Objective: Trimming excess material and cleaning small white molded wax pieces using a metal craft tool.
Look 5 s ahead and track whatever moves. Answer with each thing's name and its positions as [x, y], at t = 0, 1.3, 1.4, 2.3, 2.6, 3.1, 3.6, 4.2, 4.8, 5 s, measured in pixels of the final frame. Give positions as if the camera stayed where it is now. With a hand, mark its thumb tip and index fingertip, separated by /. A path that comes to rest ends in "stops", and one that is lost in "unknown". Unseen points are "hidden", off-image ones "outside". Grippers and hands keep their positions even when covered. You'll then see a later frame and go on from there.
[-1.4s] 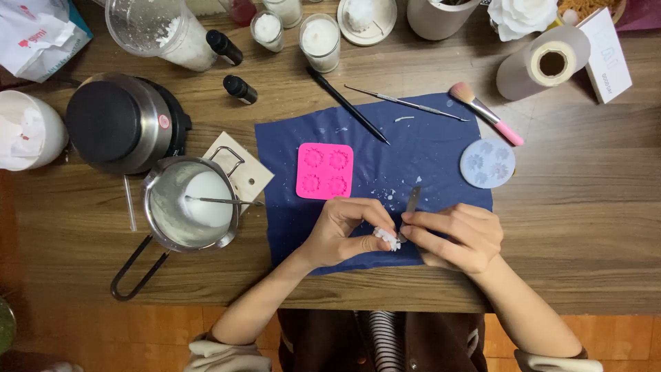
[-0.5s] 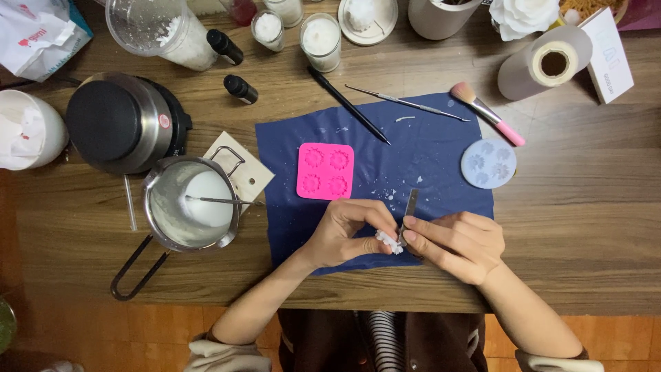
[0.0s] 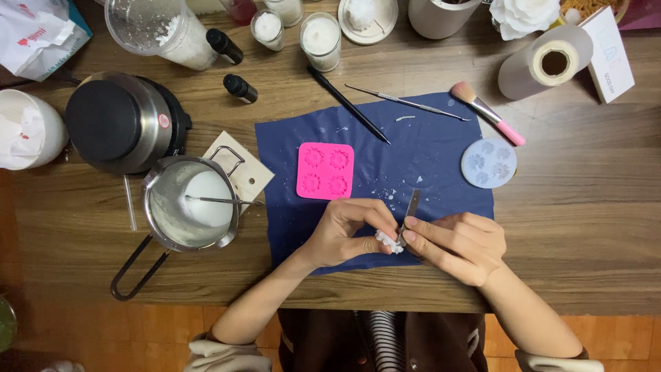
right hand: [422, 254]/[405, 234] [431, 266]/[411, 234] [431, 265]/[411, 235] [421, 249]/[406, 234] [421, 245]/[405, 235] [426, 248]/[405, 237] [427, 247]/[404, 238] [423, 249]/[405, 236] stops

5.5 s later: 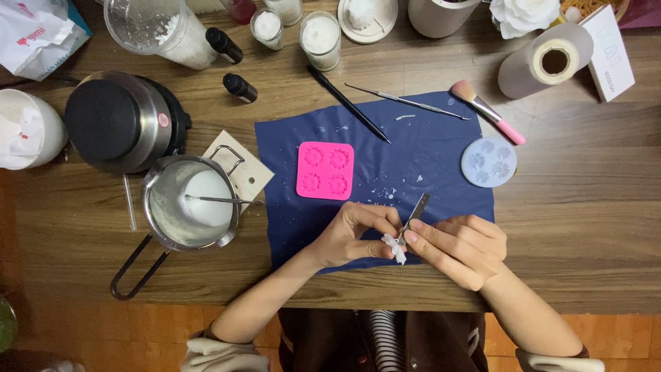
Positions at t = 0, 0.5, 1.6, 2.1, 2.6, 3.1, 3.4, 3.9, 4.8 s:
small white wax flower: [395, 248] [395, 248] [376, 213] [375, 209] [377, 211] [378, 211] [380, 207] [383, 216] [387, 227]
left hand: [400, 254]/[399, 250] [400, 255]/[398, 251] [385, 221]/[390, 215] [383, 215]/[385, 211] [386, 216]/[389, 214] [385, 217]/[386, 215] [390, 216]/[390, 204] [390, 221]/[392, 212] [394, 232]/[398, 225]
right hand: [421, 245]/[406, 234] [421, 246]/[406, 234] [403, 204]/[394, 199] [402, 203]/[405, 196] [404, 218]/[403, 219] [404, 219]/[403, 219] [411, 216]/[412, 213] [411, 208]/[407, 211] [419, 217]/[408, 223]

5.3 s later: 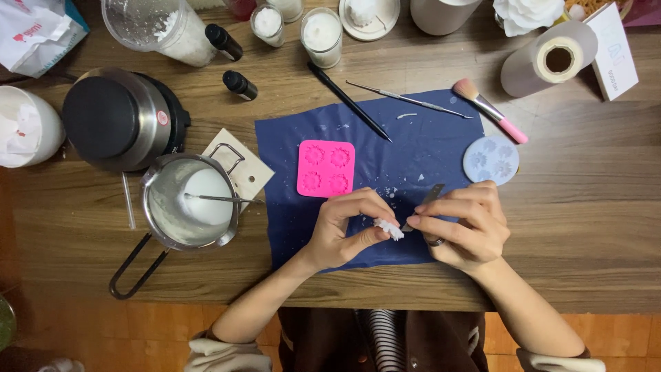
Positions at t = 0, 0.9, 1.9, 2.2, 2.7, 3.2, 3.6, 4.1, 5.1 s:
small white wax flower: [389, 228] [391, 234] [394, 237] [399, 243] [389, 230] [384, 224] [387, 230] [392, 233] [392, 236]
flat metal craft blade: [423, 206] [424, 209] [425, 218] [424, 220] [427, 222] [424, 212] [422, 213] [415, 213] [414, 214]
left hand: [396, 231]/[399, 226] [397, 235]/[402, 232] [397, 238]/[406, 236] [404, 246]/[409, 245] [397, 233]/[405, 231] [390, 230]/[395, 224] [395, 234]/[400, 228] [398, 238]/[403, 230] [399, 240]/[405, 237]
right hand: [422, 219]/[411, 225] [428, 220]/[409, 227] [433, 242]/[418, 227] [429, 239]/[417, 225] [430, 234]/[420, 229] [432, 213]/[411, 219] [424, 222]/[411, 226] [433, 240]/[417, 225] [431, 244]/[415, 228]

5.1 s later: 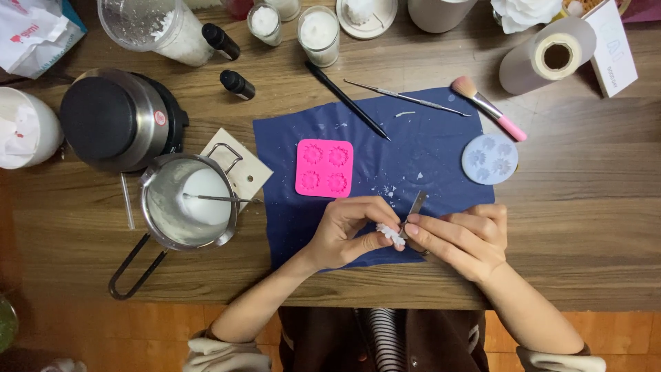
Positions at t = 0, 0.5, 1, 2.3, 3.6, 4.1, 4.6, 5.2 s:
small white wax flower: [391, 235] [392, 236] [392, 235] [391, 238] [395, 247] stops
left hand: [398, 239]/[404, 236] [400, 242]/[405, 238] [398, 243]/[403, 235] [398, 244]/[403, 235] [402, 250]/[405, 246] [402, 253]/[406, 248] [403, 254]/[406, 250] [403, 257]/[404, 254]
right hand: [430, 243]/[414, 226] [434, 249]/[414, 226] [432, 256]/[415, 233] [424, 233]/[412, 229] [420, 242]/[408, 233] [421, 248]/[411, 239] [420, 249]/[409, 237] [422, 258]/[409, 243]

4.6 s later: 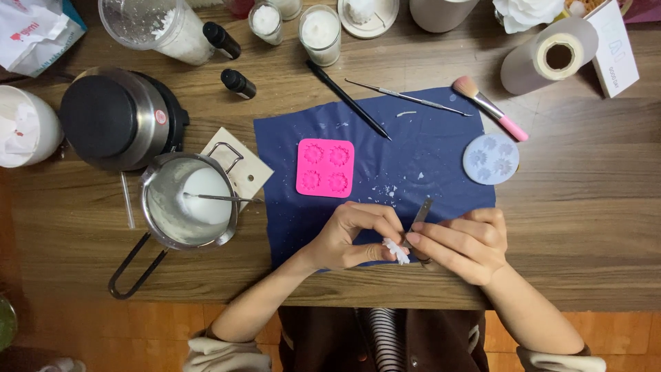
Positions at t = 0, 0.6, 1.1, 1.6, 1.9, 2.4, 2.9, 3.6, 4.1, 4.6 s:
small white wax flower: [397, 250] [397, 251] [398, 252] [396, 245] [386, 221] [385, 221] stops
flat metal craft blade: [418, 221] [418, 224] [417, 221] [420, 221] [422, 207] [425, 206] stops
left hand: [403, 253]/[406, 249] [404, 256]/[405, 253] [404, 256]/[404, 255] [403, 250]/[407, 245] [394, 228]/[396, 217] stops
right hand: [420, 249]/[410, 237] [423, 257]/[409, 243] [421, 255]/[408, 239] [428, 252]/[416, 241] [419, 217]/[412, 218] [423, 221]/[405, 223] [425, 212]/[411, 215] [424, 219]/[407, 219] [427, 223]/[411, 220] [423, 229]/[406, 216]

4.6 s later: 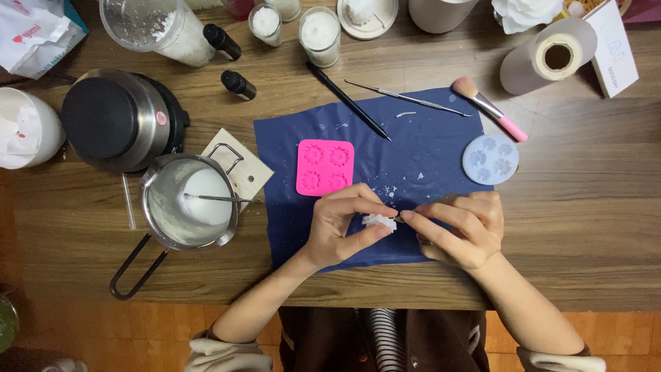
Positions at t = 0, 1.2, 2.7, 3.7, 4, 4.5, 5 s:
flat metal craft blade: [428, 209] [409, 210] [405, 226] hidden hidden [422, 198] [424, 194]
left hand: [391, 228]/[396, 212] [384, 219]/[383, 210] [392, 229]/[386, 220] [385, 212]/[386, 204] [385, 209]/[388, 200] [393, 213]/[394, 194] [386, 220]/[378, 195]
right hand: [422, 229]/[405, 216] [418, 203]/[409, 204] [418, 225]/[406, 220] [440, 198]/[413, 177] [420, 190]/[410, 185] [422, 199]/[408, 205] [425, 201]/[407, 208]

